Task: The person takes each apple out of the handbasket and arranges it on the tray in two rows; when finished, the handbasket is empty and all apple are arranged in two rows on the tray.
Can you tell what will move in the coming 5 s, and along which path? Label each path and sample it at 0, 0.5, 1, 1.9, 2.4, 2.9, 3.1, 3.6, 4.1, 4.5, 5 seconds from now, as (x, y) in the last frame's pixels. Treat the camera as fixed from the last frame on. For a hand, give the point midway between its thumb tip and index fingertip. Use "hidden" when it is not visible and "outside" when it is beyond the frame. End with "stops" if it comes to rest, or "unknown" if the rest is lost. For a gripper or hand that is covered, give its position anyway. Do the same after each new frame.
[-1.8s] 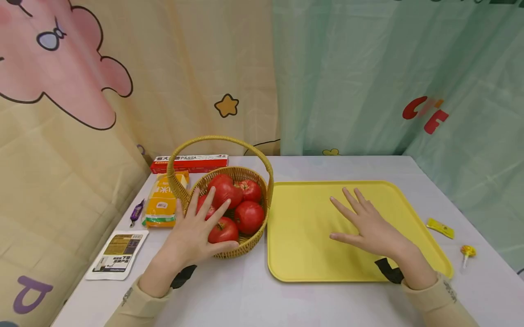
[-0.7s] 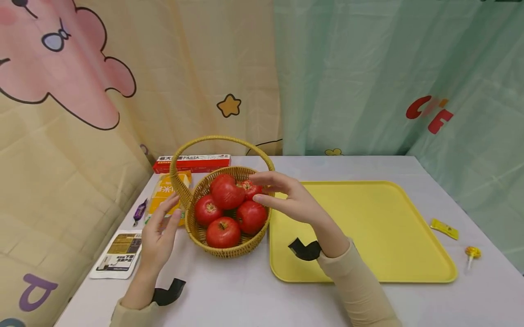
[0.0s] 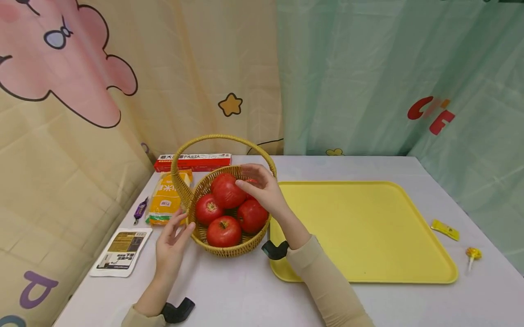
red apple: (229, 192) (229, 192) (229, 192) (229, 192) (230, 192) (229, 193) (230, 192) (230, 193) (230, 194) (233, 194) (235, 201)
right hand: (238, 174) (235, 177) (233, 182) (230, 185) (227, 187) (228, 188) (228, 189) (228, 190) (228, 191) (229, 189) (229, 196)

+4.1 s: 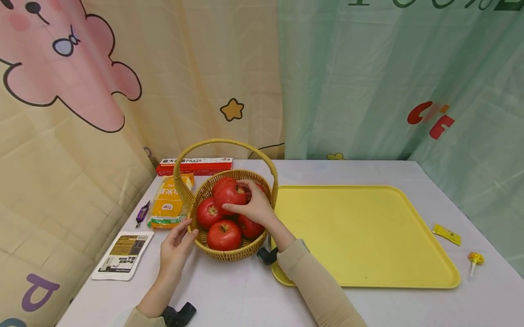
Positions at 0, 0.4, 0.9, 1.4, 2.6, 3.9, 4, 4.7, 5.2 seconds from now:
red apple: (231, 197) (233, 197) (235, 204) (283, 187) (303, 190) stops
right hand: (229, 194) (230, 192) (230, 199) (278, 182) (299, 185) (297, 189) (298, 188) (309, 157) (273, 178)

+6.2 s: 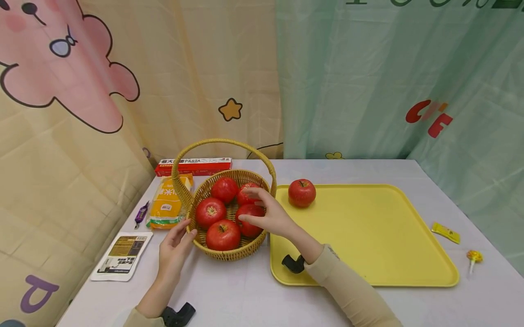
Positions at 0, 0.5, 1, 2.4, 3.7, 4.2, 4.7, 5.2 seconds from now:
red apple: (250, 220) (250, 220) (250, 220) (247, 219) (247, 220) (247, 222) (249, 213) (313, 184)
right hand: (240, 204) (236, 211) (234, 210) (233, 222) (235, 223) (236, 226) (241, 212) (314, 178)

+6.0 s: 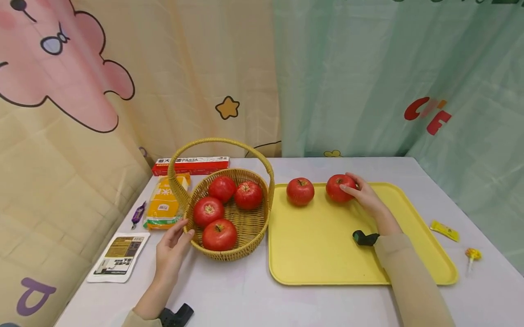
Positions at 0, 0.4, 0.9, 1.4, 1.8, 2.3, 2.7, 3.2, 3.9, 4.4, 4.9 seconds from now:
right hand: (344, 179) (342, 181) (349, 169) (312, 145) (262, 161) (226, 193) (217, 210) (213, 222) (213, 230) stops

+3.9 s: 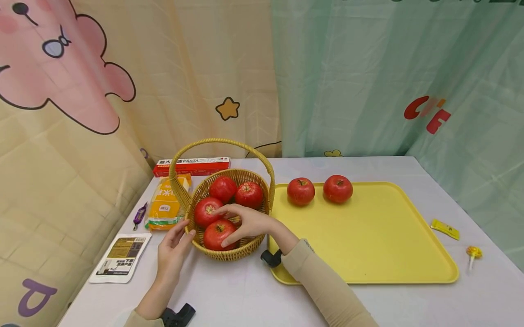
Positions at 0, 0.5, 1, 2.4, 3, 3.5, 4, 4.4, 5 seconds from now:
red apple: (220, 235) (220, 235) (221, 235) (220, 235) (227, 232) (279, 195) (352, 168) (374, 170) (374, 188)
right hand: (214, 230) (215, 232) (215, 233) (216, 234) (222, 228) (280, 192) (357, 163) (380, 164) (377, 180)

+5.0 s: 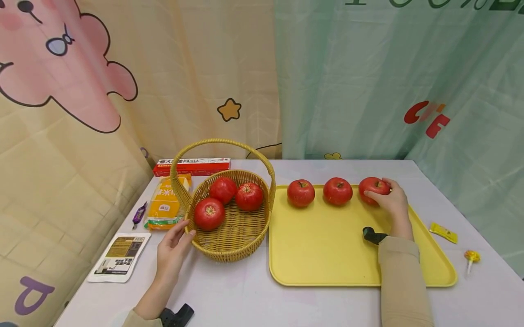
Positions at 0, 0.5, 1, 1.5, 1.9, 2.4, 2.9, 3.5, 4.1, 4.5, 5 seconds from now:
right hand: (377, 183) (386, 173) (370, 143) (277, 155) (232, 173) (211, 191) (202, 204) (202, 210) (201, 214) (200, 215) (201, 219)

